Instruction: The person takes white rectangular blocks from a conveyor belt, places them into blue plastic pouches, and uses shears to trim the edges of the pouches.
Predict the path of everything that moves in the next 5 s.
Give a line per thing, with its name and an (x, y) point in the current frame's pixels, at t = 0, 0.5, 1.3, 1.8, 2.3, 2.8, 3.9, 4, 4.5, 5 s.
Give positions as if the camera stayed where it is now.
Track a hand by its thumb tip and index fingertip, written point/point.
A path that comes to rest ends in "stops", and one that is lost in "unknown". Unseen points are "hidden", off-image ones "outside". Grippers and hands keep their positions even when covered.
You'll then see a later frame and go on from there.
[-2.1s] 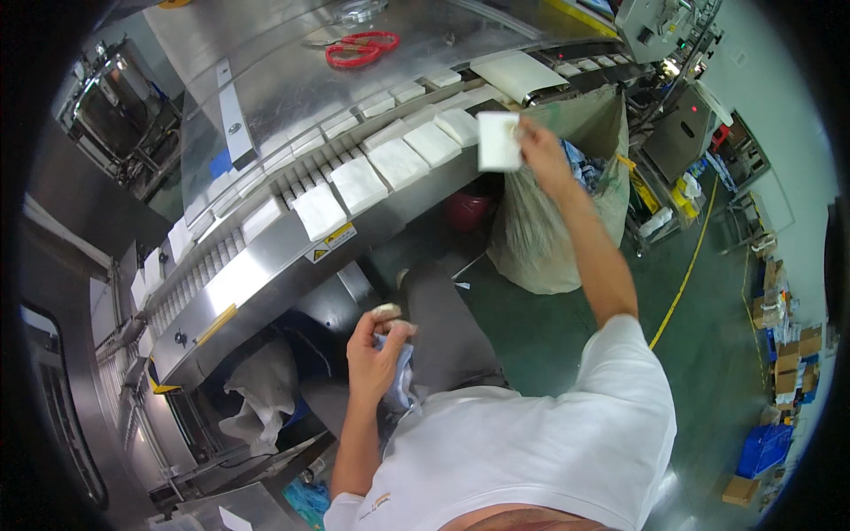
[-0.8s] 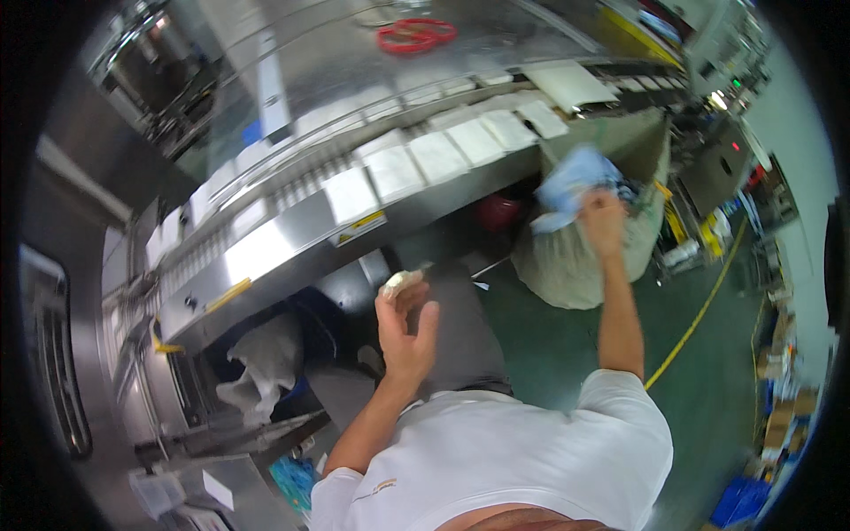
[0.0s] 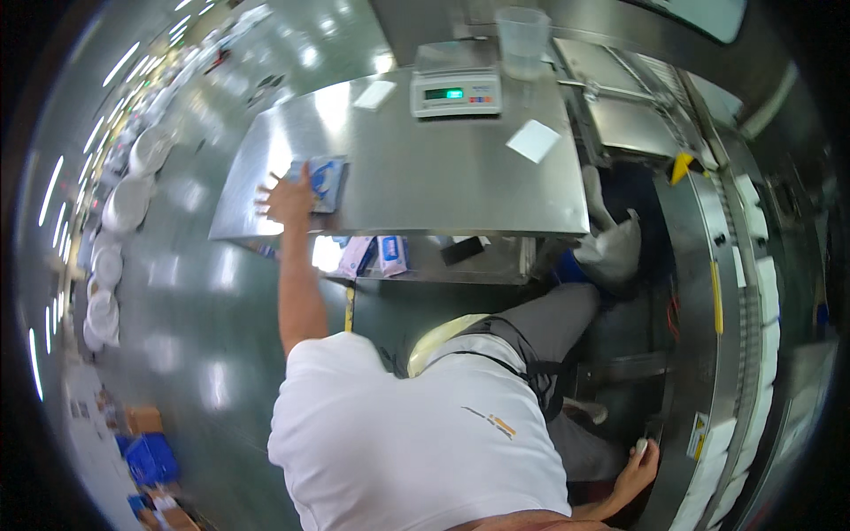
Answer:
blue dolphin-print plastic pouch: (319, 183) (424, 158) (618, 336) (607, 419) (615, 414) (636, 383) (668, 371) (675, 377) (661, 380) (647, 383)
red-handled shears: hidden hidden hidden hidden hidden hidden outside (610, 505) (606, 482) hidden
left hand: (307, 165)/(268, 174) (419, 144)/(400, 129) (601, 353)/(650, 324) (591, 424)/(642, 434) (608, 425)/(661, 385) (610, 415)/(628, 396) (648, 412)/(659, 392) (653, 419)/(666, 396) unknown
right hand: (645, 444)/(649, 441) (633, 408)/(645, 396) (647, 441)/(658, 431) (623, 438)/(616, 438) (628, 447)/(617, 446) (617, 443)/(620, 438) outside (588, 504)/(611, 495) (583, 477)/(597, 479) unknown

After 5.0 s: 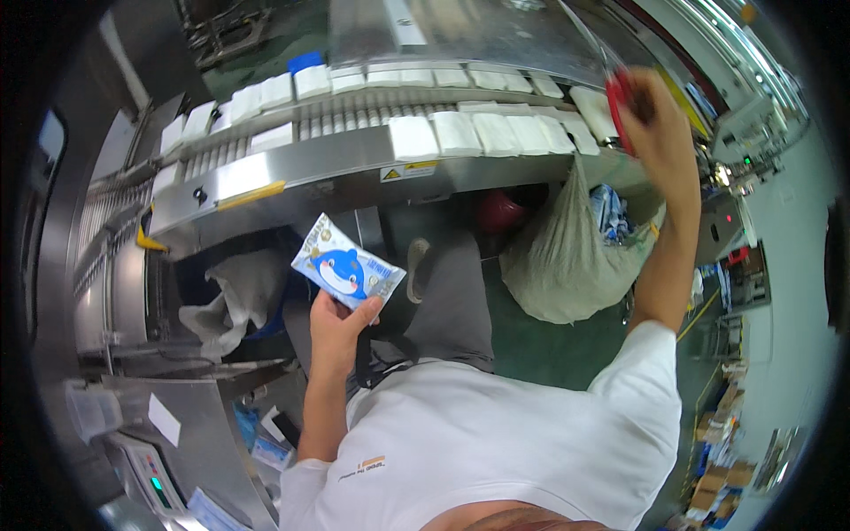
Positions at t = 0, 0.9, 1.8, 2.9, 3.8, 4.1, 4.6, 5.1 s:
blue dolphin-print plastic pouch: (347, 268) (377, 269) (396, 292) (358, 283) (353, 283) (355, 285) (352, 292) (342, 288)
red-handled shears: (616, 90) hidden (538, 42) stops
white rectangular block of wipes: hidden hidden hidden (377, 270) (371, 273) (371, 276) (387, 284) (434, 212)
left hand: (378, 298)/(361, 279) (395, 304)/(387, 285) (395, 262)/(393, 262) (359, 248)/(355, 249) (354, 260)/(347, 256) (359, 264)/(348, 259) (364, 280)/(353, 276) (287, 256)/(293, 252)
right hand: (610, 114)/(617, 93) (554, 40)/(554, 32) (423, 278)/(419, 269) (389, 283)/(385, 257) (390, 286)/(385, 265) (393, 287)/(386, 269) (391, 301)/(384, 276) (459, 222)/(457, 212)

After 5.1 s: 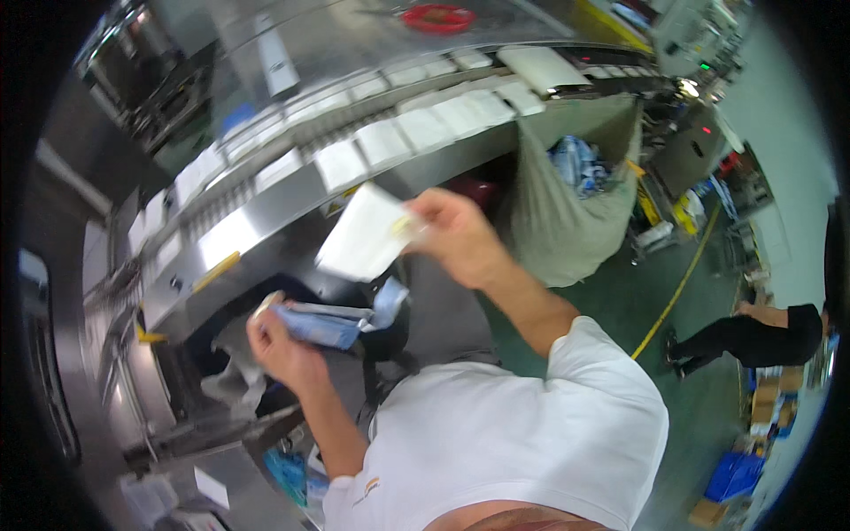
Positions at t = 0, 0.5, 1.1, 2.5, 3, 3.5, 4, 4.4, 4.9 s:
blue dolphin-print plastic pouch: (325, 324) (367, 362) (373, 364) (325, 355) (337, 358) (335, 341) hidden hidden hidden
white rectangular block of wipes: (368, 234) (380, 292) (392, 299) (297, 191) (311, 186) (308, 175) stops
left hand: (265, 310)/(270, 305) (394, 323)/(377, 290) (387, 323)/(384, 299) (306, 300)/(294, 290) (327, 303)/(313, 290) (304, 294)/(291, 291) (280, 352)/(257, 344) (229, 471)/(218, 501) outside
right hand: (408, 230)/(403, 220) (419, 284)/(420, 259) (408, 307)/(388, 283) (316, 196)/(313, 193) (331, 196)/(329, 185) (331, 296)/(327, 282) (570, 136)/(573, 138) (506, 154)/(508, 147) (413, 214)/(405, 200)

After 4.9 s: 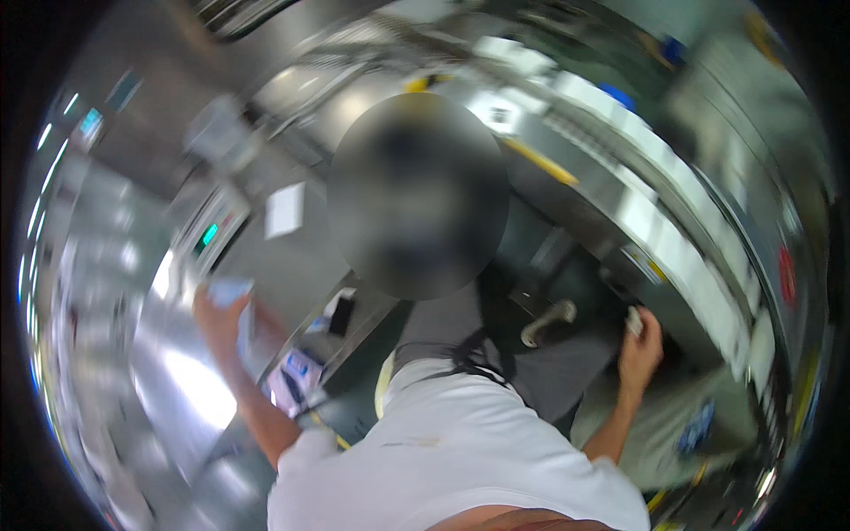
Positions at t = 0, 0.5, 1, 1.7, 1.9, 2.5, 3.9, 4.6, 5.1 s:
red-handled shears: (786, 268) (786, 268) (786, 268) (786, 268) (786, 268) (807, 269) (763, 369) (785, 265) (785, 265)
blue dolphin-print plastic pouch: (231, 305) (519, 352) (579, 324) (535, 283) (537, 280) (564, 270) (573, 252) (582, 287) (567, 331)
left hand: (239, 299)/(206, 283) (500, 353)/(513, 269) (509, 312)/(504, 300) (519, 320)/(517, 287) (518, 318)/(515, 284) (534, 298)/(528, 268) (572, 296)/(562, 274) (571, 318)/(568, 307) (577, 330)/(576, 313)
right hand: (635, 324)/(642, 311) (510, 321)/(516, 307) (569, 307)/(559, 307) (703, 313)/(704, 297) (798, 279)/(807, 269) (799, 287)/(811, 275) (760, 366)/(777, 351) (598, 347)/(601, 331) (591, 329)/(599, 322)

